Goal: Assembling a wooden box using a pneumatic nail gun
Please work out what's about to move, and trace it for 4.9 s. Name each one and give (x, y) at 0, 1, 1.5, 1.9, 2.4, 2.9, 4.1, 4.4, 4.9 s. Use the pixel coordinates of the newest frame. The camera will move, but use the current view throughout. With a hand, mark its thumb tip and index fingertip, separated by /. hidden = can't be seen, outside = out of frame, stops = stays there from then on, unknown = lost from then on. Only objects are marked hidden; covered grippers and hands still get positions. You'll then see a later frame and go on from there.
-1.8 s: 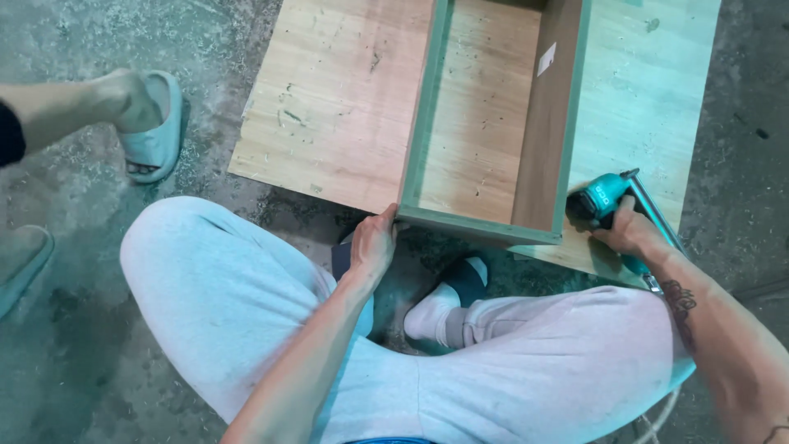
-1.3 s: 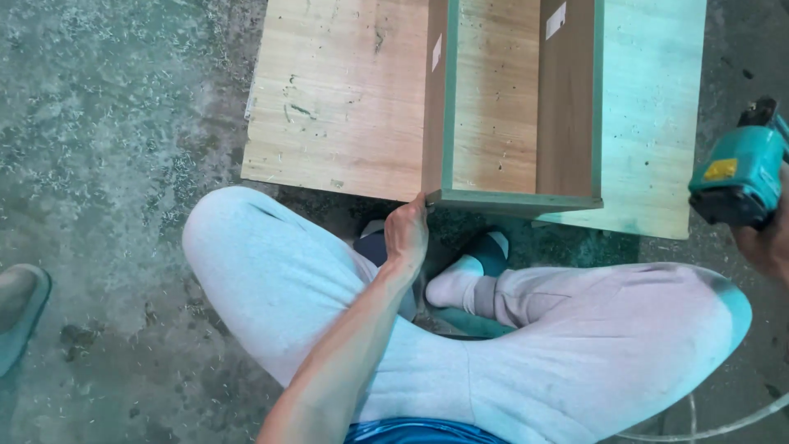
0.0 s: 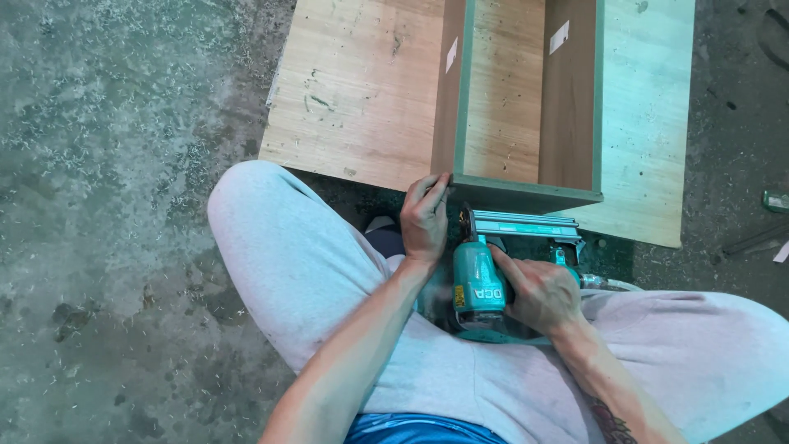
teal pneumatic nail gun: (503, 261) (497, 257) (490, 254) (486, 252) (484, 251) (484, 251) (483, 252) (479, 261) (480, 262)
left hand: (449, 188)/(450, 173) (450, 189)/(451, 176) (446, 193)/(448, 178) (445, 193)/(448, 180) (440, 194)/(447, 179) (441, 194)/(449, 179) (437, 193)/(447, 180) stops
right hand: (507, 297)/(489, 245) (502, 289)/(488, 240) (494, 284)/(485, 233) (498, 273)/(484, 230) (500, 269)/(484, 229) (498, 266)/(486, 231) (490, 270)/(487, 231) (493, 283)/(481, 234) (491, 287)/(479, 236)

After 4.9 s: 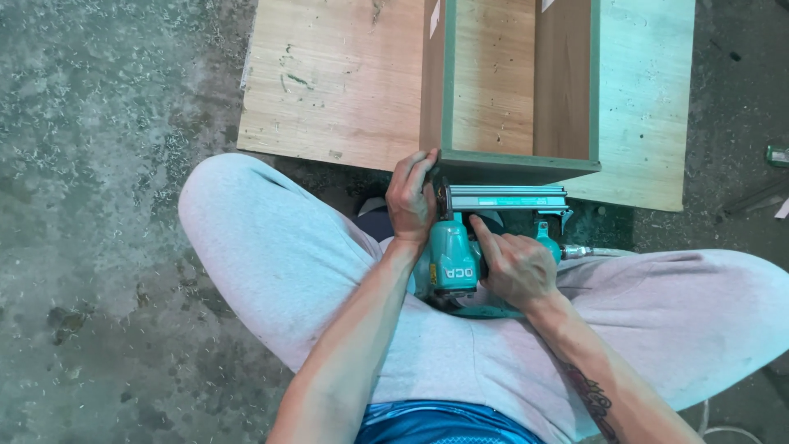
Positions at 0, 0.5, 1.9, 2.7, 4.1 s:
left hand: (426, 170)/(438, 152) (432, 166)/(436, 152) (434, 168)/(434, 158) (436, 171)/(431, 170) (435, 171)/(432, 168)
right hand: (489, 265)/(475, 213) (483, 252)/(470, 209) (490, 249)/(474, 210) (489, 273)/(488, 259) (469, 271)/(459, 229)

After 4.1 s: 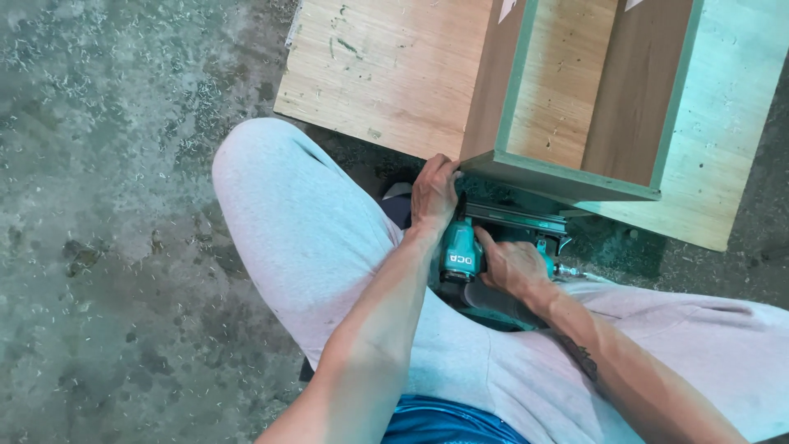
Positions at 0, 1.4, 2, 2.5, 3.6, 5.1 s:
left hand: (464, 172)/(460, 169) (453, 183)/(455, 181) (446, 175)/(462, 172) (428, 157)/(431, 147) (452, 174)/(458, 148) (424, 155)/(418, 144)

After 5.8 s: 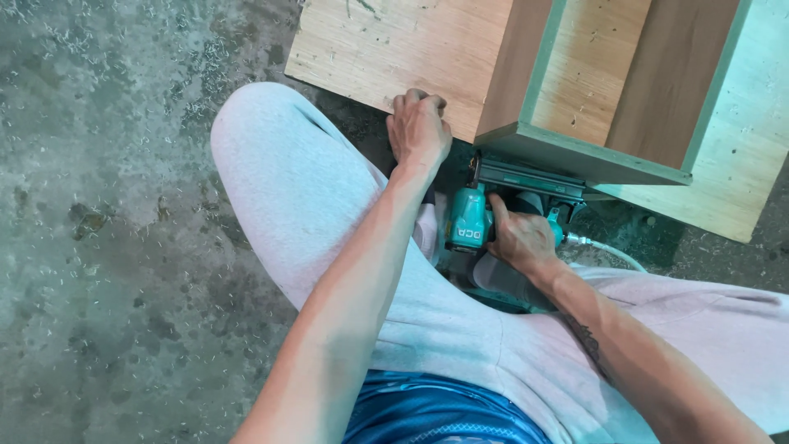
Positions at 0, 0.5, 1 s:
left hand: (442, 125)/(443, 110) (443, 151)/(467, 128) (448, 152)/(462, 125)

